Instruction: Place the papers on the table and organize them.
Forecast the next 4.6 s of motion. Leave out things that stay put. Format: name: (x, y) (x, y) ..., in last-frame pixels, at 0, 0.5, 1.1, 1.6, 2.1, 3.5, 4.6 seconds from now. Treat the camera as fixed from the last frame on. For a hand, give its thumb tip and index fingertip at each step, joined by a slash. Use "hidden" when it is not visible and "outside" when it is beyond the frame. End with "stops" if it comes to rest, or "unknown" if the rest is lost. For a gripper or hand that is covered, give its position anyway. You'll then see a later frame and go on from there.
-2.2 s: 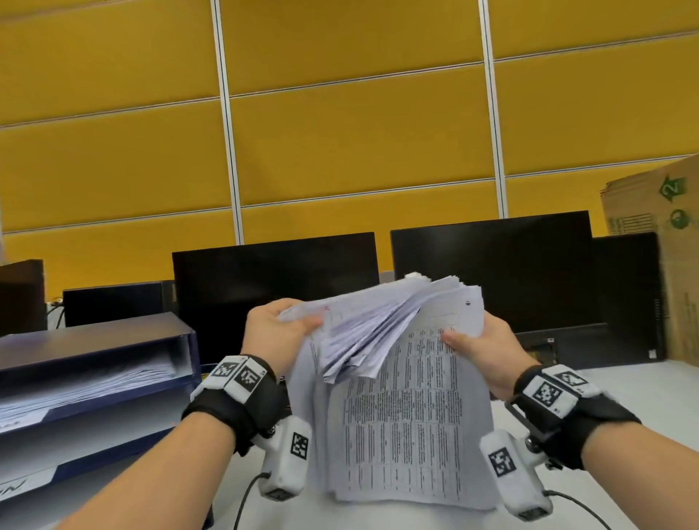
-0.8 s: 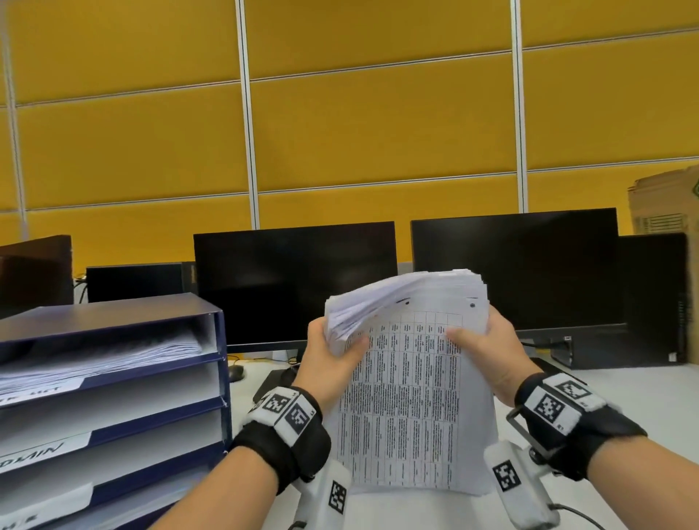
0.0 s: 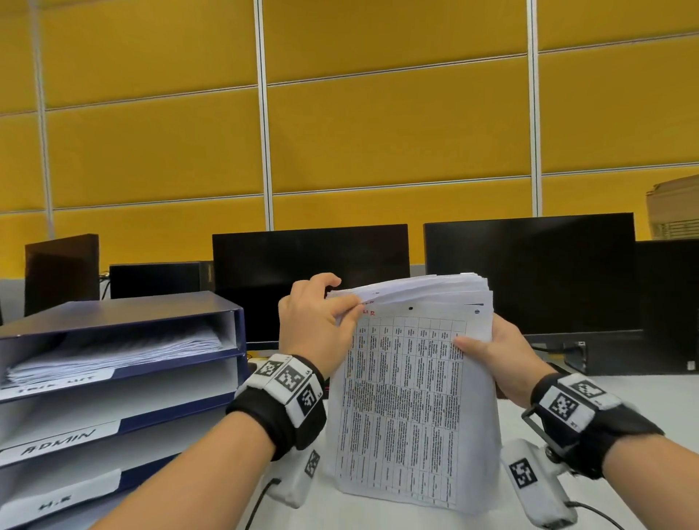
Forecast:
stack of printed papers: (413, 393) (410, 393) (433, 399) (476, 405) (487, 412) (423, 379) (409, 390)
single printed sheet: hidden hidden (332, 335) (329, 329) (328, 318) hidden hidden
left hand: (360, 305)/(361, 302) (344, 296)/(346, 299) (282, 313)/(286, 317) (254, 301)/(263, 310) (260, 301)/(269, 302) (385, 319)/(367, 299) (362, 325)/(330, 285)
right hand: (451, 337)/(451, 318) (449, 335)/(449, 316) (472, 334)/(474, 317) (519, 345)/(524, 328) (522, 351)/(525, 335) (460, 332)/(468, 302) (447, 337)/(465, 268)

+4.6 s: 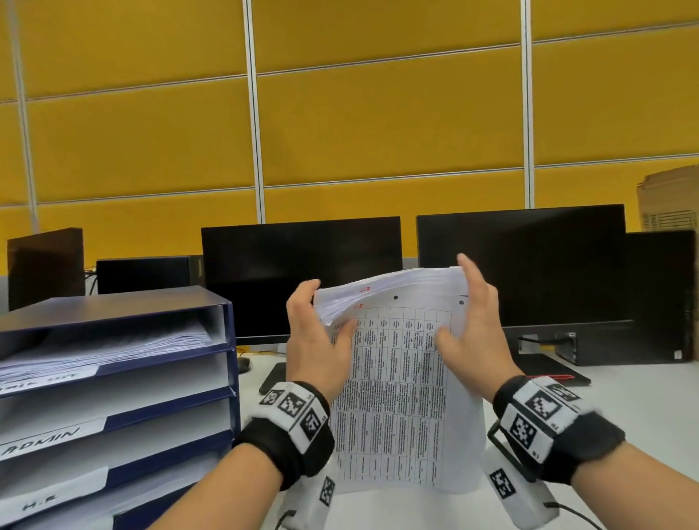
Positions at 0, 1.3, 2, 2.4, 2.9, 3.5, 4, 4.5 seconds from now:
stack of printed papers: (400, 382) (396, 386) (395, 387) (392, 377) (395, 377) (395, 375) (396, 375) (387, 363)
left hand: (353, 318)/(319, 278) (334, 293)/(306, 272) (344, 311)/(346, 319) (344, 306)/(337, 312) (342, 319)/(338, 328) (341, 312)/(326, 309) (352, 285)/(336, 234) (347, 282)/(339, 282)
right hand: (439, 329)/(457, 259) (438, 320)/(450, 287) (432, 339)/(432, 319) (417, 316)/(427, 293) (436, 332)/(452, 313) (435, 337)/(452, 308) (431, 330)/(438, 306) (423, 336)/(434, 310)

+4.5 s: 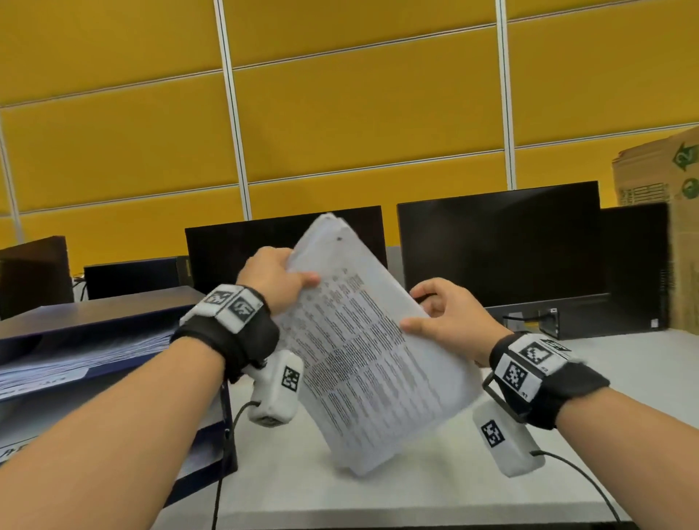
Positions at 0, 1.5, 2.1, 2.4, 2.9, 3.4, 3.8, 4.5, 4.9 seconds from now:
stack of printed papers: (366, 348) (371, 381) (372, 384) (373, 385) (374, 386) (374, 389) (368, 383) stops
left hand: (324, 273)/(316, 274) (312, 335)/(293, 303) (307, 331)/(297, 308) (297, 327)/(300, 311) (302, 336)/(299, 314) (296, 348)/(283, 333) (289, 339)/(273, 326) (288, 350)/(286, 334) (285, 346)/(283, 331)
right hand: (399, 321)/(409, 295) (422, 335)/(426, 289) (423, 334)/(420, 300) (425, 333)/(423, 299) (429, 331)/(420, 306) (427, 340)/(440, 313) (420, 333)/(433, 301) (428, 341)/(434, 317) (412, 342)/(404, 308)

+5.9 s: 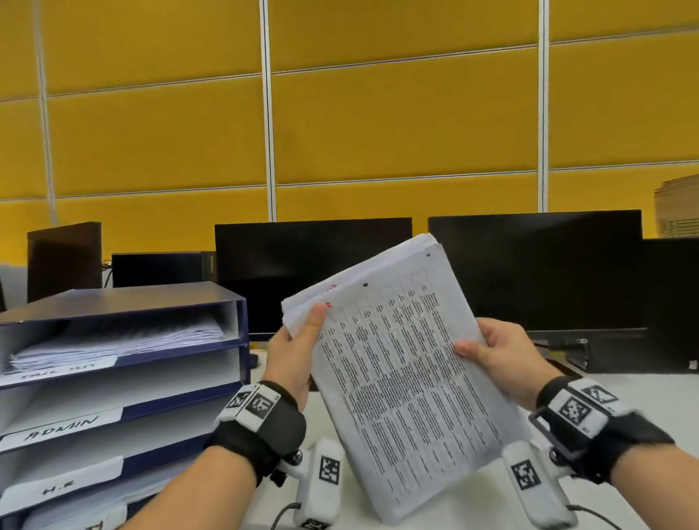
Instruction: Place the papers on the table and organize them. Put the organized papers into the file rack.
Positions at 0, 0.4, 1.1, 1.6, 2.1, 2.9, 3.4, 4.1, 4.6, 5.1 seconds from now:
stack of printed papers: (399, 374) (391, 367) (382, 370) (381, 367) (378, 377) (373, 374) (372, 374) (375, 376) (376, 379) (289, 388)
left hand: (324, 306)/(325, 309) (338, 291)/(329, 297) (335, 292)/(325, 298) (337, 287)/(328, 285) (330, 356)/(321, 356) (316, 415)/(315, 401) (316, 435)/(309, 414) (323, 320)/(319, 324) (313, 339)/(314, 350) (204, 347)/(207, 361)
right hand: (454, 340)/(447, 331) (422, 340)/(426, 317) (425, 320)/(430, 288) (423, 313)/(420, 290) (416, 375)/(426, 342) (418, 405)/(424, 377) (423, 423)/(428, 391) (424, 429)/(426, 406) (428, 430)/(419, 402) (352, 430)/(348, 397)

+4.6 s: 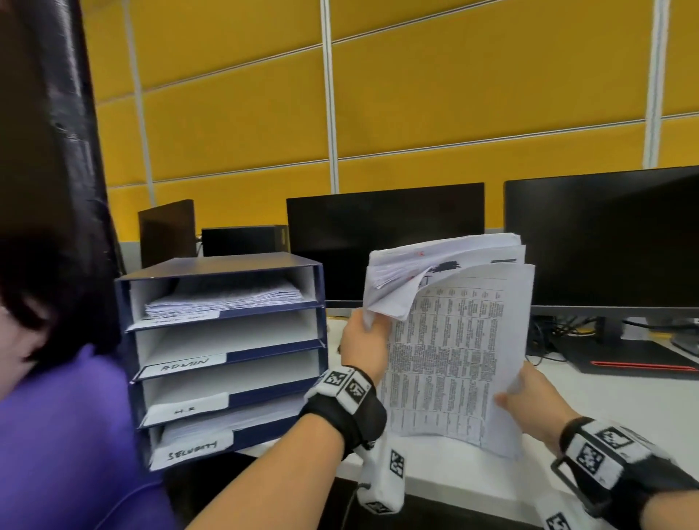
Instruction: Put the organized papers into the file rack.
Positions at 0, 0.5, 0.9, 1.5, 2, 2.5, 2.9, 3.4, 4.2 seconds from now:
stack of printed papers: (448, 344) (365, 346) (270, 438) (256, 518) (271, 521) (264, 498) (270, 500) (270, 485) (267, 489)
left hand: (386, 303)/(387, 313) (290, 304)/(293, 317) (175, 401)/(176, 413) (158, 464)/(122, 473) (163, 457)/(144, 468) (166, 440)/(171, 431) (173, 455)/(177, 397) (170, 438)/(187, 382) (168, 449)/(191, 391)
right hand: (502, 398)/(493, 372) (425, 389)/(420, 359) (341, 461)/(336, 425) outside/(348, 510) (344, 520)/(355, 490) (335, 489)/(344, 469) (338, 494)/(349, 474) (341, 481)/(331, 466) (325, 479)/(325, 397)

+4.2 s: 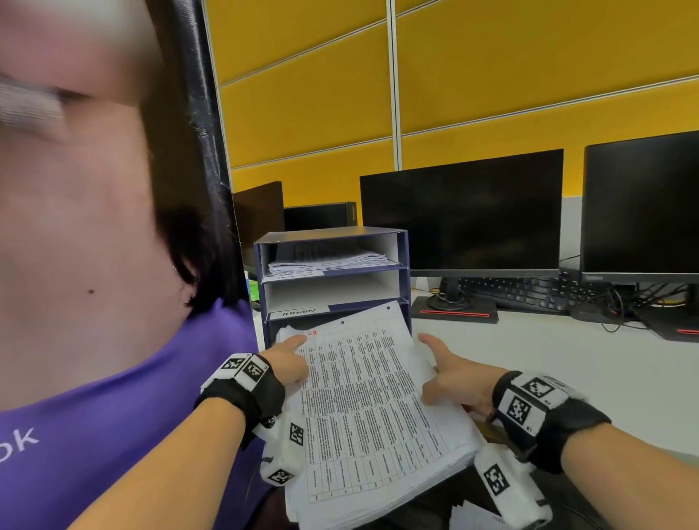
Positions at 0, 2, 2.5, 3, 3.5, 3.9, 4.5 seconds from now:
stack of printed papers: (371, 407) (344, 355) (337, 356) (338, 354) (340, 351) (339, 346) (334, 337)
left hand: (295, 372)/(303, 334) (289, 351)/(277, 358) (299, 405)/(284, 381) (300, 398)/(285, 378) (301, 396)/(288, 371) (302, 378)/(273, 341) (301, 370)/(272, 348)
right hand: (421, 399)/(413, 342) (389, 386)/(384, 363) (392, 402)/(390, 361) (387, 391)/(390, 361) (387, 384)/(389, 359) (384, 374)/(387, 340) (376, 363)/(383, 333)

